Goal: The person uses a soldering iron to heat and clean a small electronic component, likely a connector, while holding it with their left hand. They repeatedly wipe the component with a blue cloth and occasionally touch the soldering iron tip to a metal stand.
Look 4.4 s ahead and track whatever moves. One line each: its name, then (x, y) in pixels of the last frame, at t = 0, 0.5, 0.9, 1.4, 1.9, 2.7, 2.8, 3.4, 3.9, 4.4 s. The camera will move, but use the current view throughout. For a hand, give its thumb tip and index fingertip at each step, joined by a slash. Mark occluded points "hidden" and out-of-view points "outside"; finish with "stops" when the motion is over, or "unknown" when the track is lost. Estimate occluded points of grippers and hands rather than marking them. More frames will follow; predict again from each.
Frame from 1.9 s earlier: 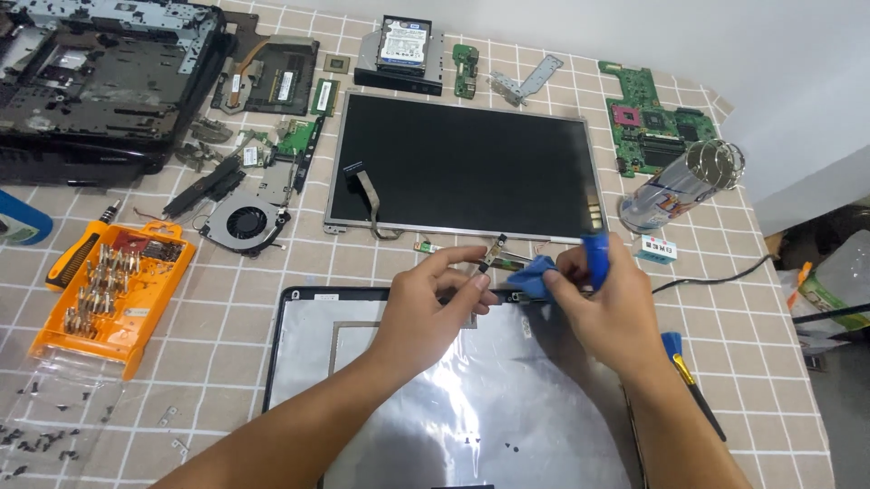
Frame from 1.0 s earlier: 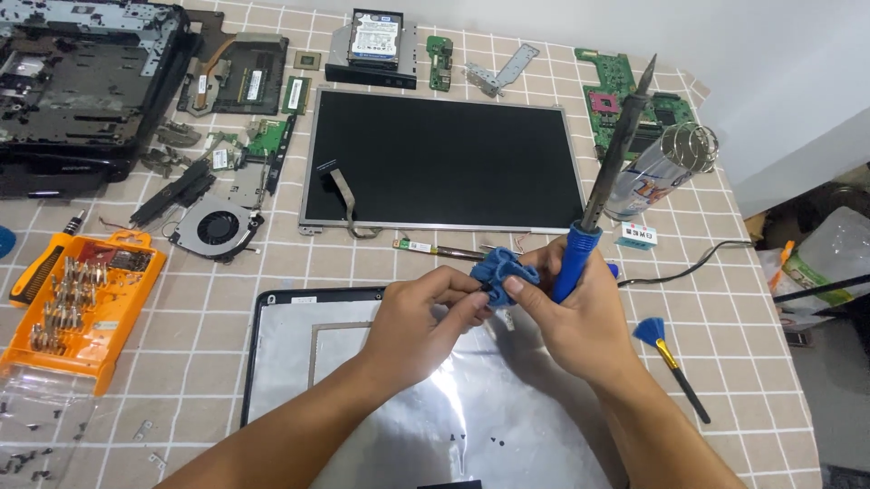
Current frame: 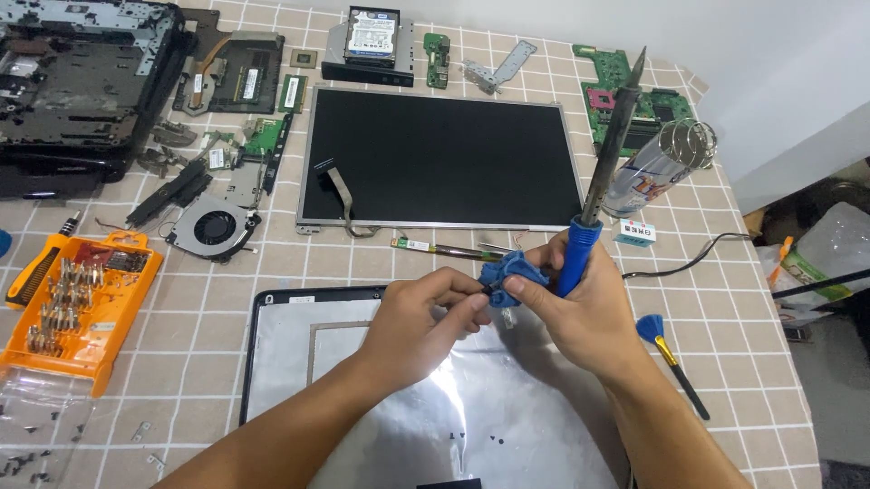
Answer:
blue-handled soldering iron: (595, 194) (626, 179) (639, 213) (592, 201) (598, 199) (594, 202) (594, 201) (591, 202) (579, 212) (587, 203)
blue cloth: (511, 278) (556, 239) (537, 239) stops
small narrow circuit board with connector: (487, 289) (465, 298) (490, 296) (493, 284) (495, 287) (499, 290) (501, 290) (499, 294) (501, 298) (501, 287)
left hand: (485, 301)/(487, 300) (477, 296)/(477, 289) (483, 307)/(480, 301) (472, 294)/(473, 277) (475, 299)/(496, 282) (483, 309)/(503, 288) (483, 309)/(499, 293) (488, 314)/(500, 268) (488, 322)/(498, 265) (479, 314)/(491, 256)
right hand: (509, 282)/(553, 266) (562, 269)/(582, 220) (516, 307)/(575, 277) (521, 285)/(556, 274) (528, 279)/(559, 271) (521, 286)/(555, 275) (523, 284)/(557, 275) (516, 289)/(553, 276) (501, 307)/(548, 277) (504, 287)/(543, 272)

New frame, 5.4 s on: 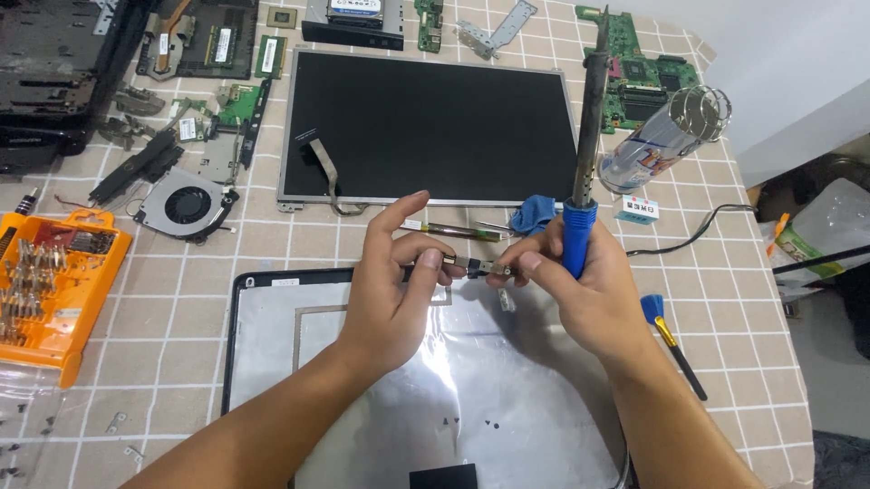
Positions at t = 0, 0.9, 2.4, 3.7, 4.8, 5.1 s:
blue-handled soldering iron: (585, 177) (559, 190) outside (861, 102) (793, 89) (758, 97)
small narrow circuit board with connector: (478, 268) (485, 281) (440, 275) (472, 271) (461, 271) (462, 273)
left hand: (428, 259)/(428, 209) (479, 295)/(484, 246) (454, 257)/(443, 211) (462, 265)/(449, 216) stops
right hand: (516, 258)/(547, 250) (499, 286)/(534, 254) (868, 195)/outside outside (836, 89)/(869, 73) (780, 106)/(817, 88)

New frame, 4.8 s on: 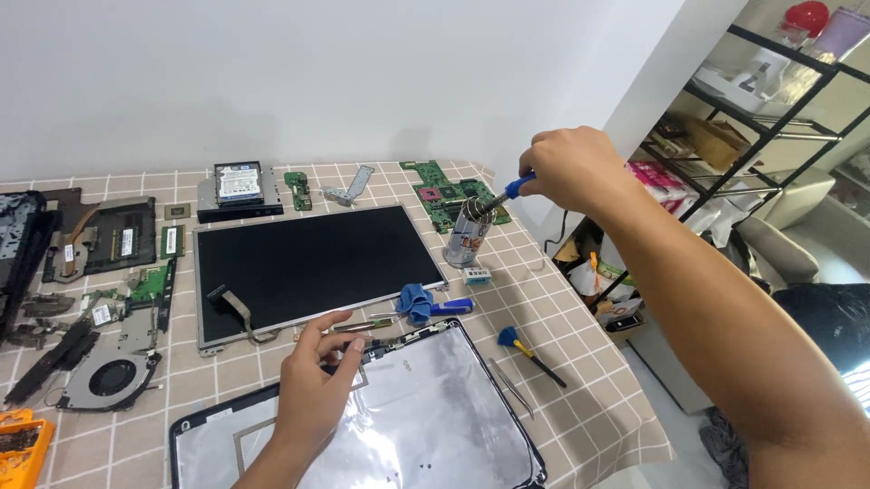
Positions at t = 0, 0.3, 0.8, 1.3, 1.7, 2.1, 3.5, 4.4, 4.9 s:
blue-handled soldering iron: (506, 194) (497, 200) (493, 194) (515, 204) (510, 217) (508, 216) (502, 219) (521, 218) (497, 217)
can stand with wire coil: (468, 234) (468, 234) (454, 230) stops
right hand: (520, 191)/(531, 182) (507, 203)/(519, 191) (501, 188)/(520, 184) (540, 199)/(542, 209) (524, 234)/(528, 224) (523, 233)/(532, 217) (524, 223)/(507, 240) (543, 224)/(527, 242) (519, 224)/(503, 240)

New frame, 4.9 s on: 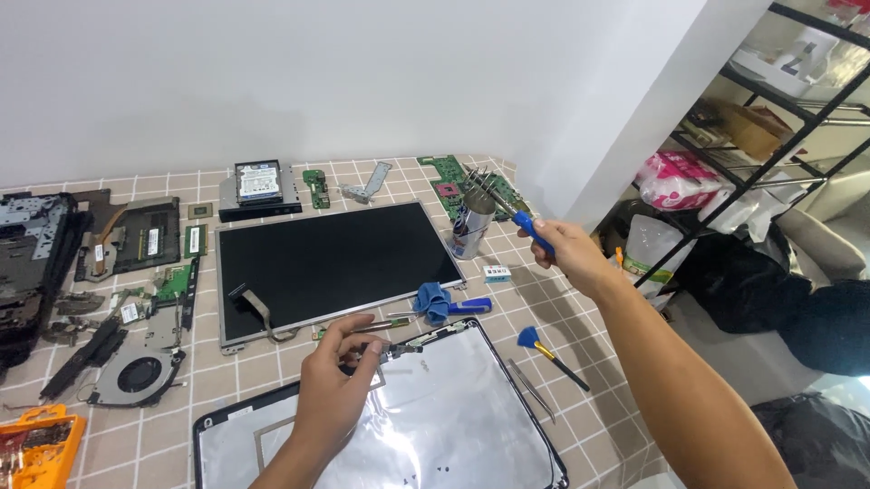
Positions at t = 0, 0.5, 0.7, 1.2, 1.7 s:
blue-handled soldering iron: (514, 213) (508, 214) (504, 213) (497, 208) (494, 206)
right hand: (537, 221)/(520, 237) (519, 232)/(528, 223) (516, 231)/(529, 225) (515, 221)/(521, 222) (512, 225)/(521, 205)

